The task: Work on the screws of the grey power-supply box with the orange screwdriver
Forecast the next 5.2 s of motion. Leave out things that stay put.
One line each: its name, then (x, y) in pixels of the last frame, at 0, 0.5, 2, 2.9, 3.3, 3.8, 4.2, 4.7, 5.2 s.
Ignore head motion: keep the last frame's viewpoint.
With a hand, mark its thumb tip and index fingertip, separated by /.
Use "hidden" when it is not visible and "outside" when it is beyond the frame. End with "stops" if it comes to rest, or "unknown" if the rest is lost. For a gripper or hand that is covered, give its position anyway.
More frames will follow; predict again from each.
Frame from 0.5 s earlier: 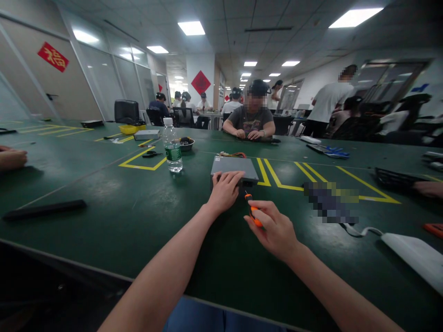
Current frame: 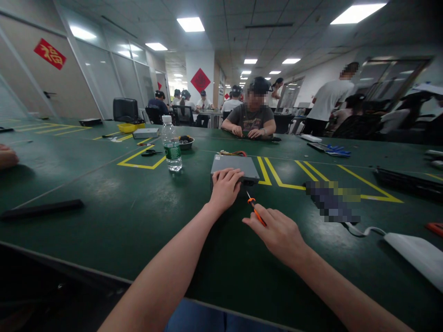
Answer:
orange and black screwdriver: (255, 208) (256, 203) (258, 219) (285, 209) (284, 207) (263, 215) (269, 217) (265, 213) (265, 211)
right hand: (253, 219)/(251, 221) (258, 210)/(259, 213) (254, 206)/(249, 208) (282, 208)/(281, 207) (283, 208)/(281, 207) (263, 224)/(257, 218) (266, 220)/(263, 211) (262, 224)/(256, 218) (262, 229)/(258, 225)

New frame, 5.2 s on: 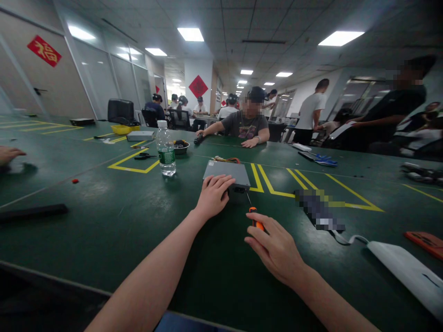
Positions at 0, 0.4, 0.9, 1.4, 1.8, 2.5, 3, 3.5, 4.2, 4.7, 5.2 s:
orange and black screwdriver: (255, 219) (254, 213) (259, 214) (259, 216) (261, 215) (257, 217) (255, 218) (257, 217) (255, 216) (257, 212) (248, 211)
right hand: (250, 236)/(247, 232) (253, 231)/(248, 218) (256, 224)/(254, 218) (255, 229)/(248, 222) (255, 225)/(254, 220) (257, 225)/(249, 222) (256, 225)/(247, 223) (255, 224)/(248, 221) (253, 224)/(252, 217) (257, 223)/(253, 216) (248, 222)/(244, 217)

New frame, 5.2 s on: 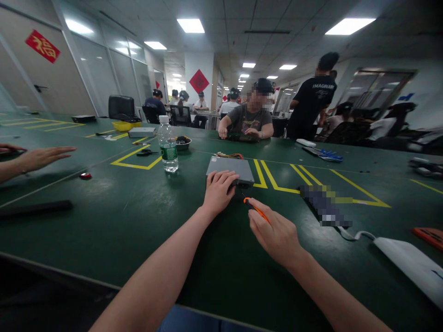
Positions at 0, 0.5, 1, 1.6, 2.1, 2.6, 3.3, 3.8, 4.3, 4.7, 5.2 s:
orange and black screwdriver: (253, 207) (257, 202) (254, 208) (256, 210) (251, 213) (248, 212) (249, 208) (244, 210) (246, 213) (245, 215) (247, 211)
right hand: (254, 218)/(249, 214) (259, 213)/(255, 207) (253, 218)/(247, 215) (257, 219)/(252, 218) (253, 223)/(245, 221) (246, 222)/(239, 218) (249, 220)/(245, 210) (242, 226)/(236, 215) (244, 228)/(240, 215) (242, 229)/(245, 217) (247, 221)/(243, 215)

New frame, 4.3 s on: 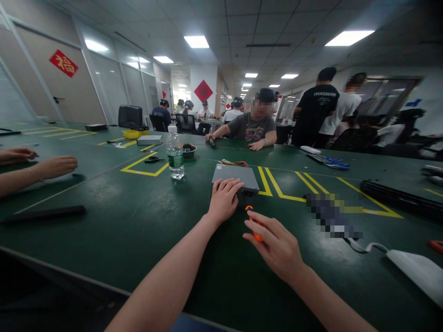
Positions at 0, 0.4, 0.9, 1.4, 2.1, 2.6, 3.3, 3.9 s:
orange and black screwdriver: (253, 221) (251, 223) (253, 219) (256, 209) (256, 219) (253, 228) (252, 218) (248, 219)
left hand: (236, 195)/(245, 185) (236, 195)/(246, 185) (237, 195)/(246, 185) (237, 194)/(245, 185) (237, 195)/(245, 185) (242, 200)/(248, 188) (244, 197)/(245, 196) (238, 194)/(245, 184)
right hand: (250, 236)/(246, 223) (249, 238)/(251, 225) (253, 229)/(249, 223) (254, 217)/(254, 216) (250, 223)/(261, 222) (246, 216)/(252, 221) (256, 242)/(244, 232) (241, 242)/(239, 231)

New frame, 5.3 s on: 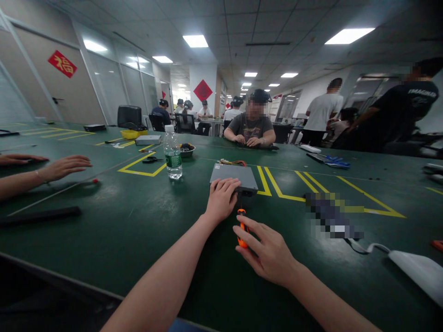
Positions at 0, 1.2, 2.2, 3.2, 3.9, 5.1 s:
orange and black screwdriver: (242, 225) (251, 223) (248, 224) (252, 222) (252, 225) (245, 230)
right hand: (242, 247)/(235, 231) (245, 239)/(243, 233) (248, 234)/(242, 226) (256, 232)/(247, 227) (251, 224)/(245, 217) (244, 232)/(240, 221)

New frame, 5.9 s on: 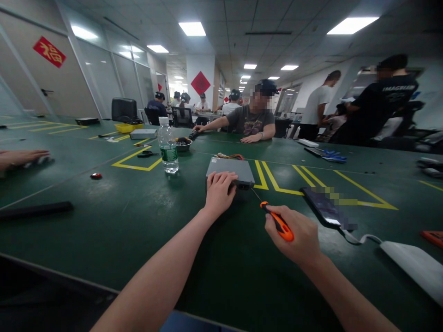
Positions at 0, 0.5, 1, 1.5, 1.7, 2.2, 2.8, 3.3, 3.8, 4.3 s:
orange and black screwdriver: (273, 218) (271, 217) (271, 217) (270, 216) (268, 219) (269, 217) (262, 211) stops
right hand: (269, 219)/(266, 211) (266, 217)/(265, 211) (266, 217)/(265, 210) (264, 218)/(265, 212) (264, 222)/(260, 214) (267, 219)/(263, 214) (268, 222)/(261, 217) (272, 220)/(264, 217) (267, 224)/(258, 219) (263, 222)/(258, 216)

